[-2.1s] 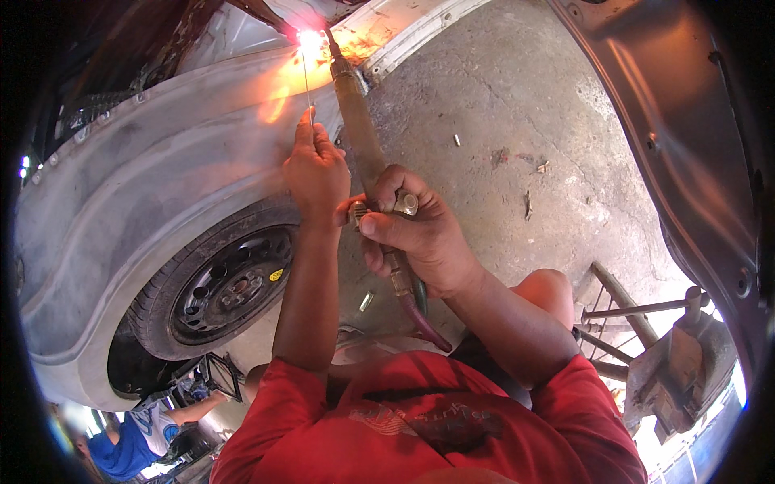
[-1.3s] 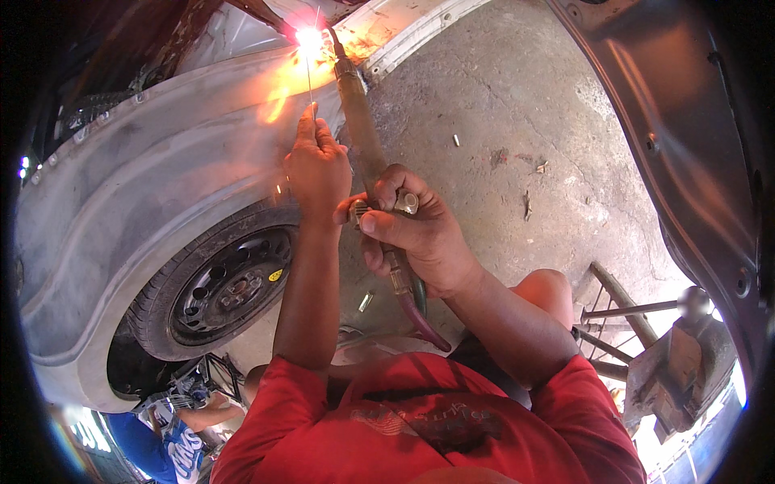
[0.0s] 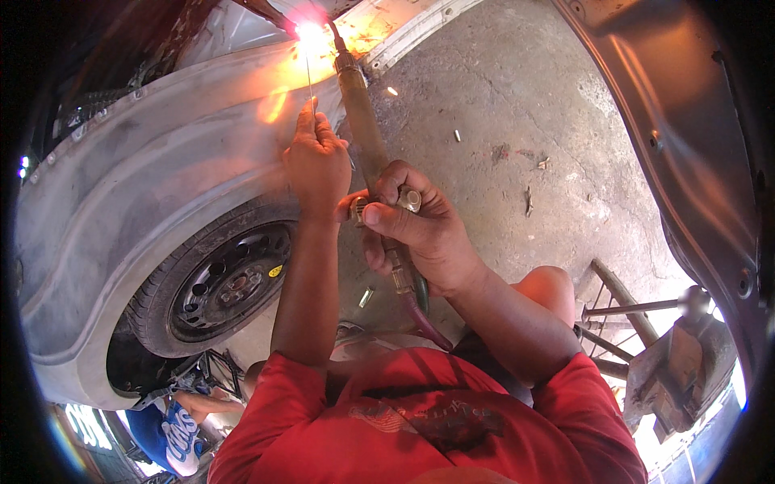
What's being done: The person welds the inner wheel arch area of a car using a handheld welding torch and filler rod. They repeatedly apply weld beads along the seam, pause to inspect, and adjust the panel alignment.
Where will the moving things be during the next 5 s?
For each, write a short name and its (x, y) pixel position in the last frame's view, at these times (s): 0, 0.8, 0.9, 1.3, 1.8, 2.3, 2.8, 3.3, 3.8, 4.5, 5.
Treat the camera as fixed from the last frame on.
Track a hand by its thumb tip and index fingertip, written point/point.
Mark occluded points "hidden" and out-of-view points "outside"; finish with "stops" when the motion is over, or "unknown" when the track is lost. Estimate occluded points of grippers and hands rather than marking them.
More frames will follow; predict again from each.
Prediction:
brass gas welding torch with hoses: (368, 148) (368, 147) (369, 147) (392, 140) (365, 165) (344, 171) (341, 172) (344, 169) stops
thin coiled filler wire: (311, 94) (311, 93) (312, 93) (316, 90) (310, 120) (311, 126) (311, 123) (315, 121) (313, 114) stops
left hand: (320, 117)/(318, 103) (321, 116)/(318, 103) (322, 115)/(318, 102) (325, 116)/(320, 103) (323, 141)/(326, 125) (316, 142)/(322, 124) (316, 144)/(321, 126) (322, 146)/(323, 125) (323, 140)/(321, 122) stops
right hand: (370, 208)/(390, 207) (370, 207)/(387, 205) (369, 206)/(387, 203) (387, 205)/(409, 202) (377, 222)/(388, 213) (358, 227)/(377, 220) (352, 225)/(369, 216) (358, 221)/(371, 213) stops

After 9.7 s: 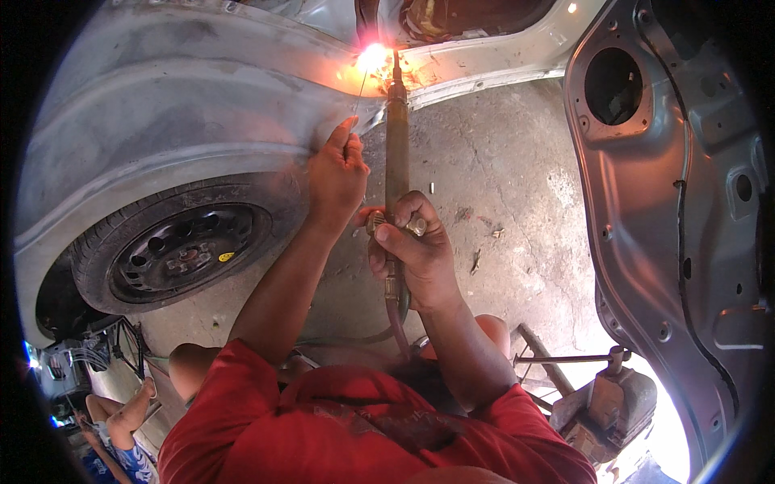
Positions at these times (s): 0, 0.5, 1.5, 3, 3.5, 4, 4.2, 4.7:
brass gas welding torch with hoses: (397, 172) (397, 172) (397, 173) (399, 175) (431, 220) (399, 221) (394, 228) (403, 229)
thin coiled filler wire: (356, 114) (355, 114) (355, 114) (363, 120) (374, 249) (362, 263) stops
left hand: (354, 141)/(358, 121) (354, 141)/(357, 123) (354, 140)/(356, 122) (361, 148)/(362, 129) (372, 263)/(373, 252) (244, 271)/(240, 251) (138, 342)/(134, 330) unknown
right hand: (382, 227)/(401, 218) (382, 228)/(400, 220) (381, 229)/(399, 220) (383, 229)/(400, 223) (409, 236)/(425, 231) (395, 255)/(389, 236) (395, 254)/(391, 243) (395, 232)/(396, 224)

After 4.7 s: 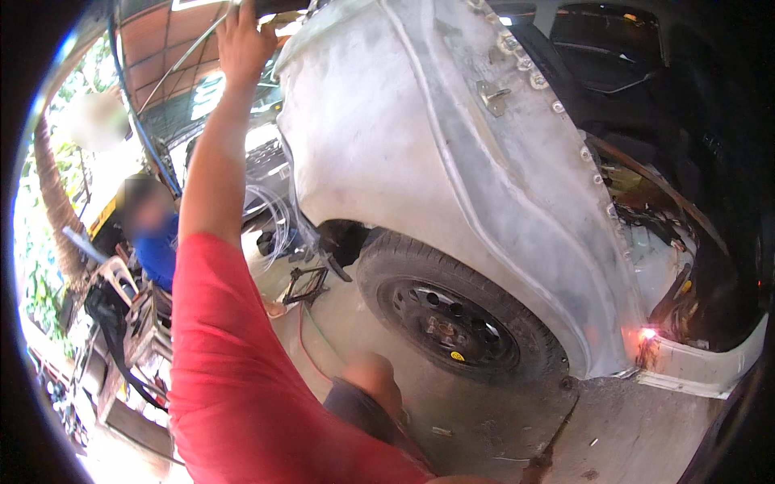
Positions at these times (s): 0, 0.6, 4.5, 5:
brass gas welding torch with hoses: (547, 451) (551, 470) hidden (594, 416)
wooden-handled hammer: hidden outside (652, 358) (647, 365)
left hand: (266, 19)/outside (311, 6)/(291, 16) unknown
right hand: (543, 448)/(546, 445) (542, 473)/(548, 474) (644, 358)/(661, 346) (647, 366)/(664, 353)

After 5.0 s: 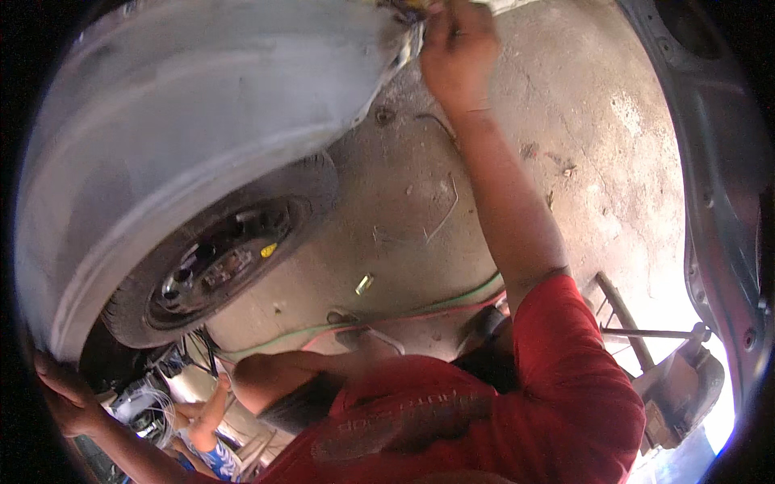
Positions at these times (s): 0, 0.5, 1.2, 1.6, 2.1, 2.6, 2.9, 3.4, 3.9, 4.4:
brass gas welding torch with hoses: (453, 137) (453, 137) (446, 205) (385, 290) (434, 242) (399, 211) (456, 259) (448, 247) (487, 270) (534, 309)
thin coiled filler wire: (418, 234) (418, 234) (418, 234) (421, 225) (413, 235) (427, 235) (440, 212) (420, 183) (404, 148) (371, 76)
wooden-handled hammer: (424, 8) (558, 159) (562, 191) stops
right hand: (446, 16)/outside (546, 161)/(557, 155) (475, 204)/(477, 211) (476, 237)/(469, 243) (526, 235)/(511, 227) (474, 201)/(470, 199) (539, 235)/(530, 247) (519, 218)/(520, 187) (521, 218)/(530, 208) (542, 249)/(550, 248)

